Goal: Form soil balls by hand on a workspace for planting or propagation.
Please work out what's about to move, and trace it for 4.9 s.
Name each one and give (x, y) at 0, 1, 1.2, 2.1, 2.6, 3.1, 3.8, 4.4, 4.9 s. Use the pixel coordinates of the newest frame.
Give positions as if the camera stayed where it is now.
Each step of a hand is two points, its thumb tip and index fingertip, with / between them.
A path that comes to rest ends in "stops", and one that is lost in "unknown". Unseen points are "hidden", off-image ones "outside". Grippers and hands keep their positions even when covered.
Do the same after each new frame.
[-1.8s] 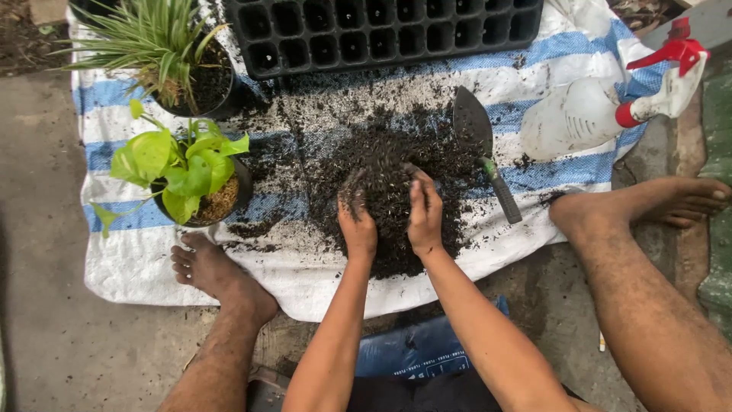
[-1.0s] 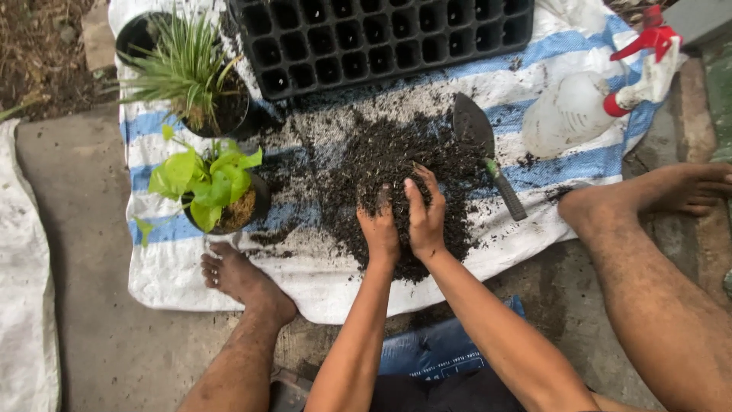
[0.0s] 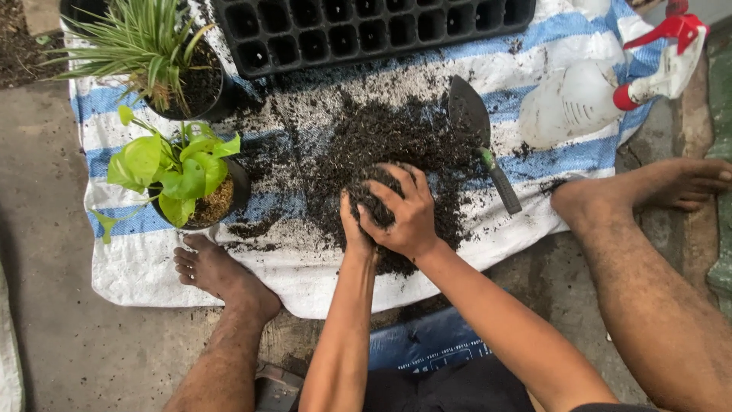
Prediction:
dark soil ball: (377, 199) (366, 215) (371, 212) (368, 198) (384, 185) (390, 174) (373, 186) (372, 193) (392, 166)
left hand: (365, 187)/(373, 175) (355, 183)/(368, 173) (359, 185)/(373, 176) (351, 172)/(369, 171) (352, 165)/(369, 171) (342, 156)/(353, 161) (369, 163)/(380, 146) (360, 178)/(376, 160) (351, 168)/(350, 165)
right hand: (358, 205)/(363, 185) (351, 250)/(338, 208) (350, 244)/(345, 212) (349, 230)/(342, 183) (411, 147)/(403, 138) (421, 140)/(401, 137) (358, 194)/(359, 170) (361, 191)/(360, 173) (414, 136)/(391, 136)

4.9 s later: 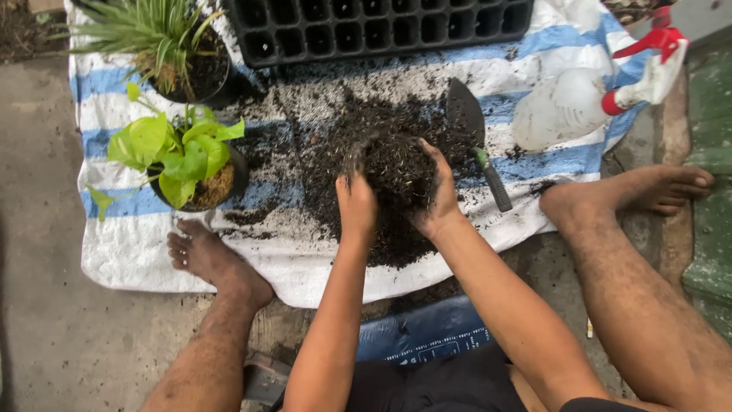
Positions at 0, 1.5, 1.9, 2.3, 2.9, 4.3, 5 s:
dark soil ball: (399, 172) (389, 199) (382, 221) (396, 163) (379, 187) (382, 198) (381, 206)
left hand: (357, 172)/(355, 169) (363, 163)/(395, 164) (374, 187)/(386, 194) (367, 172)/(391, 172) (362, 166)/(379, 168) (362, 175)/(386, 177) (362, 176)/(376, 177)
right hand: (424, 143)/(399, 142) (381, 194)/(375, 166) (373, 220)/(364, 211) (453, 145)/(436, 110) (381, 172)/(378, 154) (371, 191)/(368, 167) (365, 201)/(364, 192)

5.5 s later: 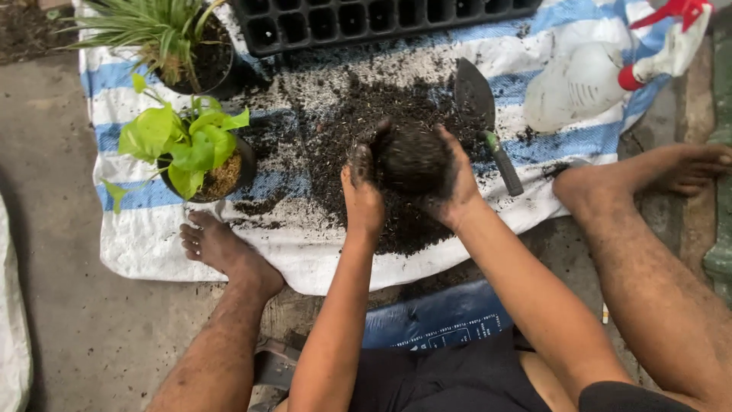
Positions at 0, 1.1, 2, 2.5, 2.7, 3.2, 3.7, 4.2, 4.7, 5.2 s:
dark soil ball: (411, 158) (385, 195) (401, 199) (400, 191) (409, 154) (382, 171) (387, 188) (426, 144) (393, 182) (394, 171)
left hand: (377, 155)/(383, 137) (376, 163)/(384, 168) (385, 169)/(396, 171) (382, 156)/(401, 159) (376, 135)/(388, 137) (364, 157)/(384, 151) (374, 162)/(379, 175) (367, 132)/(397, 118) (376, 153)/(390, 155) (367, 146)/(406, 137)
right hand: (436, 126)/(402, 132) (384, 186)/(374, 180) (386, 191)/(380, 180) (396, 179)/(386, 168) (440, 119)/(404, 117) (385, 162)/(380, 134) (372, 180)/(374, 170) (448, 110)/(423, 111) (377, 172)/(375, 162) (411, 147)/(396, 152)

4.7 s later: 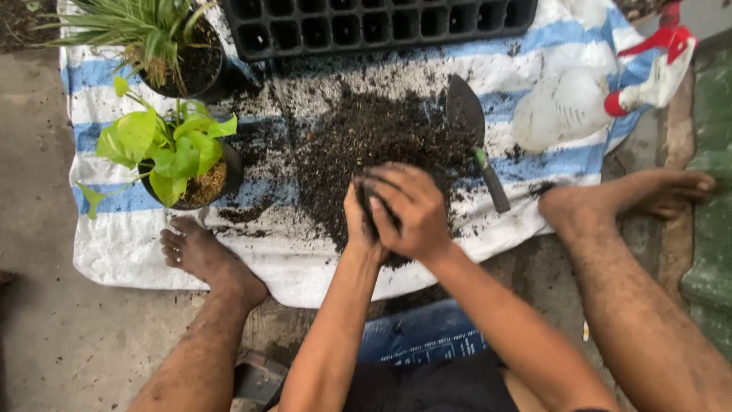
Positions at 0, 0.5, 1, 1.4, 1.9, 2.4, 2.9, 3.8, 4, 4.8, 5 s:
dark soil ball: (383, 206) (385, 197) (391, 206) (399, 214) (388, 198) (390, 211) (389, 200) (390, 162) (371, 185) (422, 164) (372, 196)
left hand: (367, 175)/(381, 177) (358, 169)/(397, 160) (374, 165)/(393, 162) (388, 180)/(408, 182) (362, 157)/(401, 156) (371, 177)/(400, 182) (366, 165)/(389, 160) (362, 156)/(378, 134) (359, 158)/(378, 145) (366, 142)/(389, 141) (349, 158)/(383, 143)
right hand: (368, 198)/(366, 187) (403, 177)/(388, 181) (374, 196)/(367, 183) (393, 194)/(388, 197) (377, 195)/(376, 175) (377, 199)/(379, 201) (370, 196)/(370, 180) (427, 135)/(429, 117) (360, 185)/(357, 157) (454, 129)/(430, 126) (357, 187)/(361, 171)

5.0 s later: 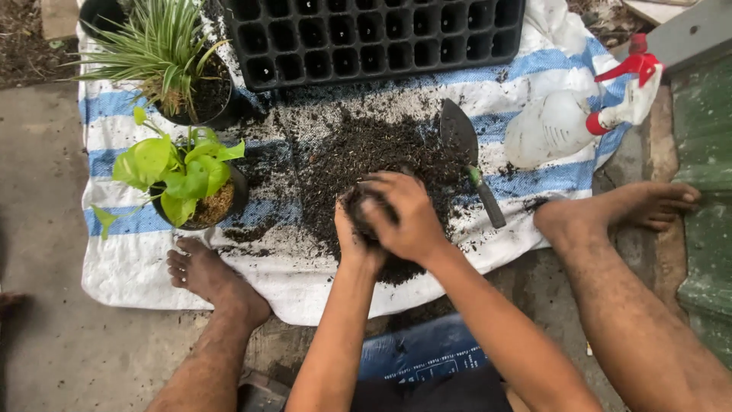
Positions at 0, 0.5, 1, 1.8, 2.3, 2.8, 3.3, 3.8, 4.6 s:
dark soil ball: (374, 213) (378, 236) (381, 235) (382, 232) (382, 214) (372, 212) (376, 220) (384, 223) (398, 233)
left hand: (351, 177)/(383, 162) (358, 190)/(388, 175) (362, 198)/(391, 185) (355, 204)/(381, 189) (350, 207)/(374, 191) (351, 188)/(372, 187) (363, 189)/(380, 193) (367, 194)/(383, 200) (385, 199)/(398, 206)
right hand: (359, 205)/(363, 189) (363, 227)/(365, 222) (374, 218)/(375, 215) (374, 221)/(369, 218) (385, 199)/(375, 192) (375, 187)/(368, 181) (357, 225)/(357, 200) (370, 211)/(364, 208) (379, 229)/(374, 221)

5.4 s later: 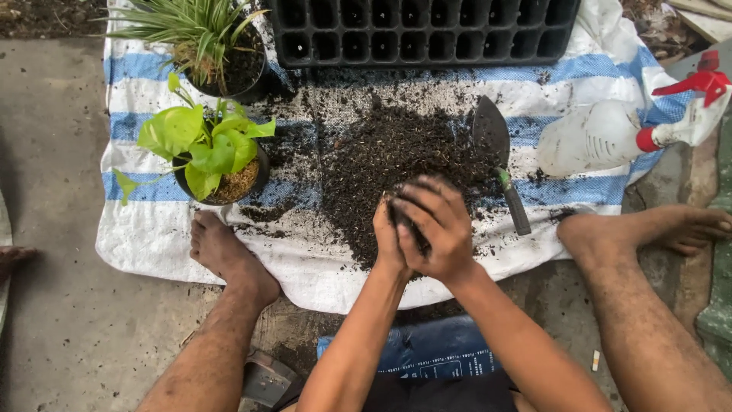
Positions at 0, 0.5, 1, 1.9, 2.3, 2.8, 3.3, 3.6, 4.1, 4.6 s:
dark soil ball: (412, 224) (419, 223) (418, 218) (420, 203) (411, 229) (419, 186) (422, 219) (434, 191) (413, 233) (424, 192)
left hand: (390, 184)/(418, 178) (378, 194)/(422, 184) (402, 185)/(423, 188) (402, 175)/(420, 176) (390, 199)/(411, 203) (396, 163)/(416, 164) (405, 191)/(424, 194) (385, 171)/(421, 153) (394, 176)/(416, 175) (388, 162)/(421, 161)
right hand: (398, 225)/(392, 203) (436, 196)/(420, 206) (404, 214)/(401, 194) (426, 196)/(420, 177) (411, 218)/(403, 215) (438, 175)/(422, 157) (422, 198)/(414, 198) (477, 158)/(456, 148) (408, 225)/(405, 220) (464, 163)/(423, 150)

